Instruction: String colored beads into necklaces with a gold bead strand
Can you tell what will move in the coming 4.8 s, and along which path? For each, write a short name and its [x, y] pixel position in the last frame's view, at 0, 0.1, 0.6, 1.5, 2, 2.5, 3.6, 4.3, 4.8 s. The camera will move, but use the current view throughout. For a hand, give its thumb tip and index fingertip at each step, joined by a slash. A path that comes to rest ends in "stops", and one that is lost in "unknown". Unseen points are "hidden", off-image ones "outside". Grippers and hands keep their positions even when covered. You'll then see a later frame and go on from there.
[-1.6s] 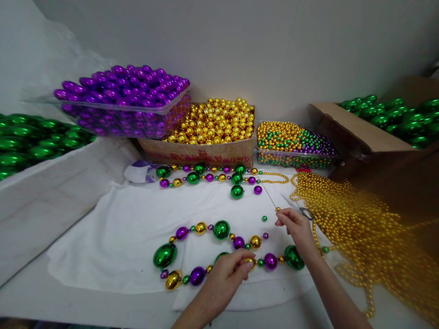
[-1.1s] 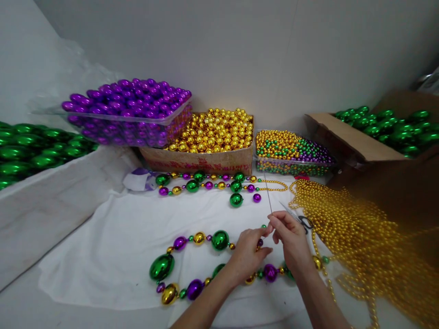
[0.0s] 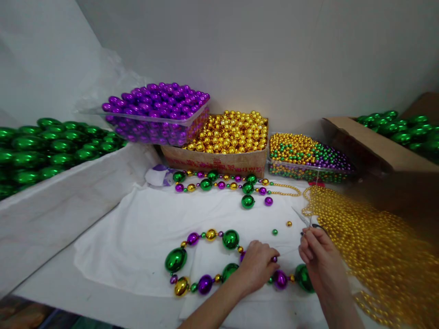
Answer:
long thin beading needle: [311, 203] [315, 205] [311, 218] [304, 218] [299, 215] [280, 222] [266, 234] [270, 239] [264, 246]
large green bead: [248, 201] [248, 201] [248, 201] [249, 201] [252, 206] [240, 227] [252, 230] [236, 229] [236, 231]
unfinished green, purple and gold necklace: [229, 271] [230, 270] [237, 277] stops
left hand: [280, 268]/[280, 260] [280, 268]/[280, 259] [248, 239]/[252, 229] [249, 210]/[250, 198] [254, 209]/[253, 203] [232, 220]/[245, 224] [244, 224]/[256, 224] [229, 224]/[242, 228] [230, 223]/[242, 227]
right hand: [307, 233]/[307, 233] [309, 233]/[309, 233] [322, 236]/[322, 235] [316, 238]/[315, 236] [308, 237]/[304, 234] [299, 241]/[298, 241] [285, 242]/[286, 245] [305, 262]/[303, 261] unknown

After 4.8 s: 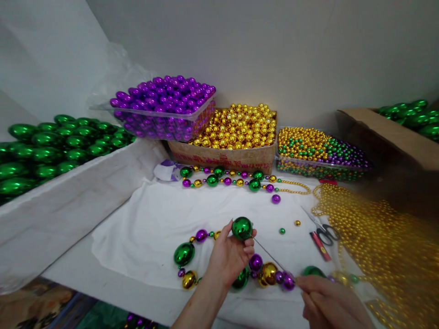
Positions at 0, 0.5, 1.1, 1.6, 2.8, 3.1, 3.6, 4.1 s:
long thin beading needle: [272, 249] [265, 258] [258, 251] [251, 218] [261, 202] [252, 182] [253, 197] [247, 206]
large green bead: [241, 229] [243, 230] [248, 235] [266, 231] [277, 218] [277, 209] [269, 217] [268, 227]
left hand: [236, 221]/[248, 225] [236, 221]/[248, 229] [239, 223]/[253, 233] [257, 222]/[266, 222] [265, 195]/[273, 202] [269, 184]/[277, 191] [261, 193]/[268, 200] [259, 207]/[265, 215]

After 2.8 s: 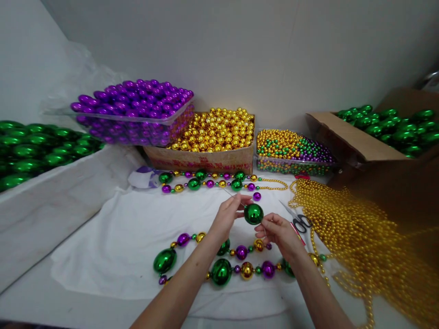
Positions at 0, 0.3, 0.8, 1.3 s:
long thin beading needle: [239, 201] [229, 182] [231, 197] [227, 206]
large green bead: [254, 214] [253, 206] [246, 214] [247, 223]
left hand: [241, 194]/[250, 200] [243, 183]/[252, 189] [237, 193]/[245, 198] [237, 205]/[244, 213]
right hand: [262, 221]/[263, 225] [260, 213]/[261, 216] [264, 227]/[265, 232] [272, 240]/[269, 245]

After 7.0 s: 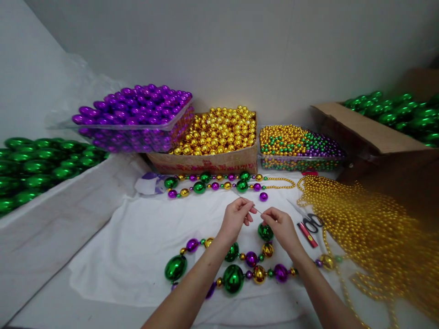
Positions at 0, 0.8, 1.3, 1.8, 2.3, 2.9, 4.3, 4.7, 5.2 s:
long thin beading needle: [250, 203] [267, 187] [290, 201] [288, 209] [302, 213] [302, 209] [291, 205] [290, 211] [296, 206]
large green bead: [265, 231] [275, 230] [280, 245] [281, 252] [296, 246] stops
unfinished green, purple and gold necklace: [233, 277] [233, 277] [237, 282] [241, 281] [242, 277] stops
left hand: [253, 202]/[252, 206] [289, 239]/[288, 223] [294, 252]/[291, 248] [294, 272]/[287, 248] [285, 223]/[287, 227] [273, 220]/[275, 223] [275, 222]/[275, 215] [272, 231]/[273, 219] [285, 219]/[287, 211]
right hand: [262, 215]/[262, 220] [288, 206]/[284, 206] [305, 210]/[305, 211] [307, 223]/[308, 225] [318, 218]/[314, 218] [319, 217]/[318, 219] [317, 223]/[317, 229] [318, 225]/[318, 235] [324, 227]/[320, 225]

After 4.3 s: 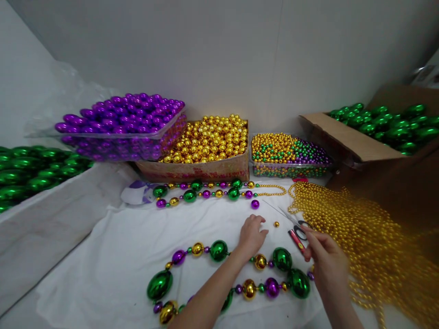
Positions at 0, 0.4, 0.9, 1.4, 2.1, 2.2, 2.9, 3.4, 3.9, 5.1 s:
long thin beading needle: [283, 214] [283, 221] [290, 216] [291, 217] [287, 213] [287, 213] [282, 209] [275, 222] [270, 213] [246, 227]
large green bead: [282, 259] [282, 259] [282, 259] [282, 259] [281, 250] [280, 251] [270, 258] stops
unfinished green, purple and gold necklace: [228, 296] [228, 296] [228, 296] [228, 296] [227, 300] [226, 302] [231, 286] stops
left hand: [267, 232]/[267, 224] [264, 241]/[266, 228] [278, 228]/[279, 219] [260, 230]/[262, 228] [291, 275]/[285, 232] [288, 274]/[285, 241] [261, 261]/[259, 235] [274, 229]/[276, 229] [283, 239]/[284, 235] [257, 237]/[259, 233]
right hand: [307, 233]/[307, 239] [307, 234]/[308, 245] [313, 237]/[310, 235] [314, 232]/[310, 230] [316, 211]/[315, 217] [318, 209]/[316, 212] [297, 222]/[296, 227] [290, 225]/[287, 225] [287, 228]/[284, 225] [275, 247]/[274, 255]

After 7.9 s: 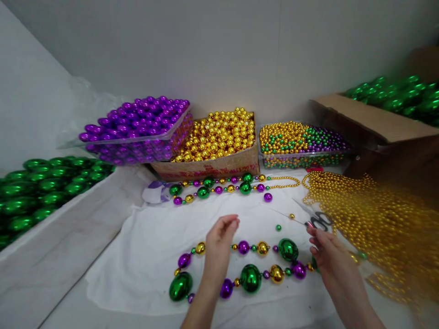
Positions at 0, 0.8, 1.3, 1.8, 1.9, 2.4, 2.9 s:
long thin beading needle: [292, 218] [275, 217] [270, 227] [269, 234] [268, 237] [259, 244] [260, 245]
small gold bead: [292, 217] [292, 217] [291, 212] [248, 222] [242, 229] [235, 237] [238, 235]
left hand: [236, 220]/[237, 217] [289, 250]/[290, 261] [297, 216]/[297, 211] [249, 225]/[252, 219] [242, 233]/[243, 226] [237, 236]/[236, 235] [239, 235]/[238, 236]
right hand: [316, 229]/[314, 228] [309, 234]/[308, 233] [303, 235]/[303, 236] [301, 238]/[300, 243] [297, 239]/[297, 243] [293, 256]/[292, 260] [290, 262]/[288, 259]

